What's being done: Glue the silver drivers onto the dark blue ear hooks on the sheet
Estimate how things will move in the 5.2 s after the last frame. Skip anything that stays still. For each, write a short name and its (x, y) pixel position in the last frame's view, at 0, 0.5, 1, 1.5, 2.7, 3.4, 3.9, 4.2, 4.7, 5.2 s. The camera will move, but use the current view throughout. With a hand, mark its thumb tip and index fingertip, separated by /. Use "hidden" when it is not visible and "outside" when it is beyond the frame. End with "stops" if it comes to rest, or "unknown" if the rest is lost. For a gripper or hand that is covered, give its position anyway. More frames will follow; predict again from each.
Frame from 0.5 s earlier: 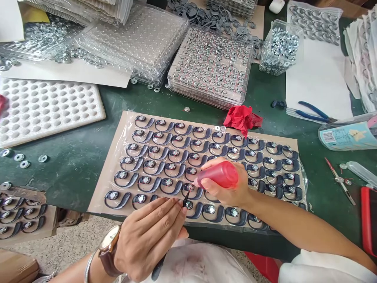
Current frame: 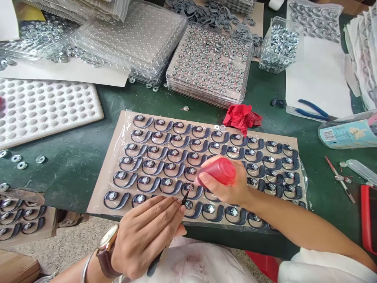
red glue squeeze bottle: (217, 172) (217, 173) (216, 181) (218, 172) (217, 197) (216, 201) (221, 194) (218, 193) (219, 195) (216, 204)
black tweezers: (168, 233) (163, 221) (155, 205) (156, 206) (164, 260) (163, 259) (160, 255) (158, 246) (155, 232) (153, 218)
left hand: (178, 225)/(185, 213) (173, 213)/(183, 207) (167, 201)/(178, 198) (167, 199)/(180, 197) (174, 250)/(184, 237) (175, 250)/(183, 236) (172, 244)/(181, 235) (168, 237)/(179, 232) (164, 226)/(177, 224) (164, 213)/(172, 215)
right hand: (200, 177)/(207, 180) (201, 178)/(208, 183) (198, 189)/(202, 182) (200, 179)/(206, 178) (198, 205)/(202, 201) (196, 209)/(200, 203) (204, 199)/(209, 199) (200, 199)/(208, 200) (201, 201)/(210, 205) (194, 219)/(200, 206)

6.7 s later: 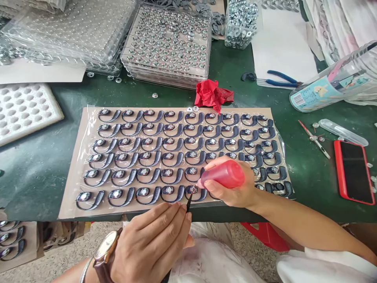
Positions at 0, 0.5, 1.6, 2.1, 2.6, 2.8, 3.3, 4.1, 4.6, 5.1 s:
red glue squeeze bottle: (223, 175) (224, 173) (236, 168) (217, 153) (216, 152) (216, 151) (218, 149) (220, 147) (220, 150) (230, 146)
black tweezers: (177, 240) (171, 238) (163, 218) (176, 213) (176, 212) (176, 212) (175, 211) (173, 208) (167, 196) (164, 191)
left hand: (183, 232)/(190, 220) (180, 230)/(188, 217) (173, 211)/(184, 207) (185, 205)/(189, 193) (185, 205)/(190, 194) (184, 205)/(190, 194) (184, 204)/(190, 193) (182, 201)/(188, 192) (177, 189)/(188, 185) (174, 186)/(184, 183)
right hand: (203, 184)/(206, 176) (206, 179)/(210, 182) (217, 187)/(221, 182) (198, 165)/(204, 157) (197, 163)/(203, 158) (197, 162)/(203, 158) (200, 158)/(206, 156) (202, 151)/(204, 160) (202, 155)/(207, 161) (214, 165)/(213, 158)

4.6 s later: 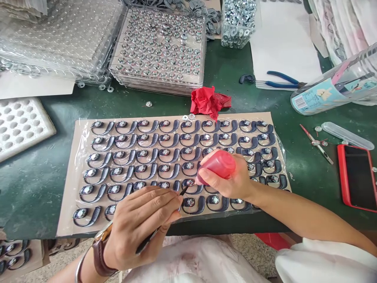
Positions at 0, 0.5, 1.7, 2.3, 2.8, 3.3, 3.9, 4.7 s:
red glue squeeze bottle: (217, 166) (226, 165) (211, 151) (214, 146) (216, 144) (217, 145) (210, 147) (207, 132)
black tweezers: (162, 219) (159, 212) (176, 208) (177, 208) (175, 208) (169, 200) (157, 186) (175, 186)
left hand: (172, 210)/(184, 205) (170, 206)/(180, 203) (184, 205)/(190, 191) (181, 205)/(188, 192) (181, 201)/(189, 191) (177, 195)/(186, 187) (169, 179)/(180, 176) (180, 184)/(188, 169)
right hand: (198, 172)/(204, 176) (210, 186)/(209, 177) (194, 163)/(197, 154) (196, 154)/(203, 153) (198, 151)/(205, 154) (198, 151)/(204, 156) (193, 162)/(197, 157) (188, 144)/(194, 139)

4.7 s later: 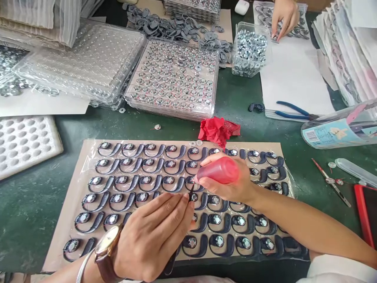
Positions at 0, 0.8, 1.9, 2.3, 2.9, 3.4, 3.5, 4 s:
red glue squeeze bottle: (219, 171) (220, 167) (227, 165) (222, 168) (223, 145) (217, 145) stops
black tweezers: (180, 229) (180, 228) (173, 213) (164, 200) (177, 203) (184, 201) stops
left hand: (186, 226)/(195, 208) (187, 223)/(194, 209) (177, 207)/(193, 200) (177, 192)/(188, 193) (182, 201)/(192, 189) (188, 205)/(195, 190) stops
right hand: (198, 181)/(204, 176) (201, 174)/(207, 173) (208, 168)/(210, 173) (203, 174)/(206, 174) (203, 151)/(208, 151) (199, 152)/(202, 151) (200, 150)/(203, 150) (198, 153)/(203, 152)

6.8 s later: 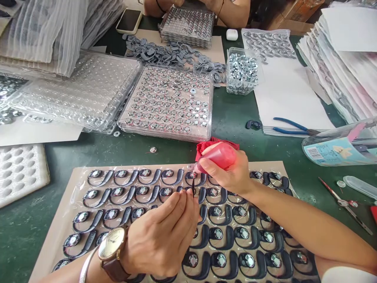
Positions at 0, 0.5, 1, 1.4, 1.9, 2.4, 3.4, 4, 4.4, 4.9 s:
red glue squeeze bottle: (217, 156) (222, 154) (221, 154) (225, 153) (223, 156) (249, 148) (261, 155) (265, 154) (269, 153) (270, 154)
black tweezers: (192, 208) (190, 211) (184, 216) (180, 211) (171, 201) (185, 215) (219, 209) (217, 209) (216, 209) (208, 205)
left hand: (194, 226)/(198, 206) (194, 222)/(198, 204) (191, 216)/(198, 201) (183, 208)/(194, 200) (178, 197)/(191, 193) (189, 212)/(203, 201) (226, 217)/(227, 202) (223, 216)/(226, 202) (223, 214)/(227, 202) (206, 202)/(224, 197)
right hand: (199, 164)/(203, 165) (203, 157)/(205, 165) (202, 157)/(206, 164) (206, 153)/(212, 166) (203, 159)/(205, 165) (240, 141)/(224, 164) (234, 155)/(232, 160) (236, 154)/(234, 162) (239, 152)/(236, 161) (240, 153)/(239, 164)

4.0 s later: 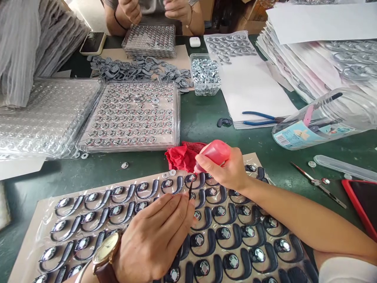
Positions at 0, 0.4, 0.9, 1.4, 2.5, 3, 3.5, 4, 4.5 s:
red glue squeeze bottle: (213, 156) (216, 155) (217, 155) (213, 159) (210, 128) (213, 126) stops
black tweezers: (184, 219) (182, 220) (174, 217) (157, 194) (177, 180) (181, 185) stops
crumpled red cloth: (184, 156) (184, 156) (184, 156) (184, 156) (184, 156) (186, 154) (192, 160) (191, 161) (190, 152)
left hand: (189, 226)/(195, 209) (188, 224)/(195, 209) (173, 213)/(191, 204) (172, 189)/(182, 186) (187, 184)/(190, 177) (187, 186)/(188, 180) (187, 186)/(183, 187) (187, 186)/(179, 193) (186, 187)/(188, 180)
right hand: (197, 158)/(201, 166) (199, 156)/(202, 165) (200, 157)/(205, 167) (195, 162)/(200, 169) (196, 153)/(188, 145) (202, 147)/(193, 146) (204, 177)/(205, 183) (207, 174)/(203, 184) (203, 147)/(197, 145)

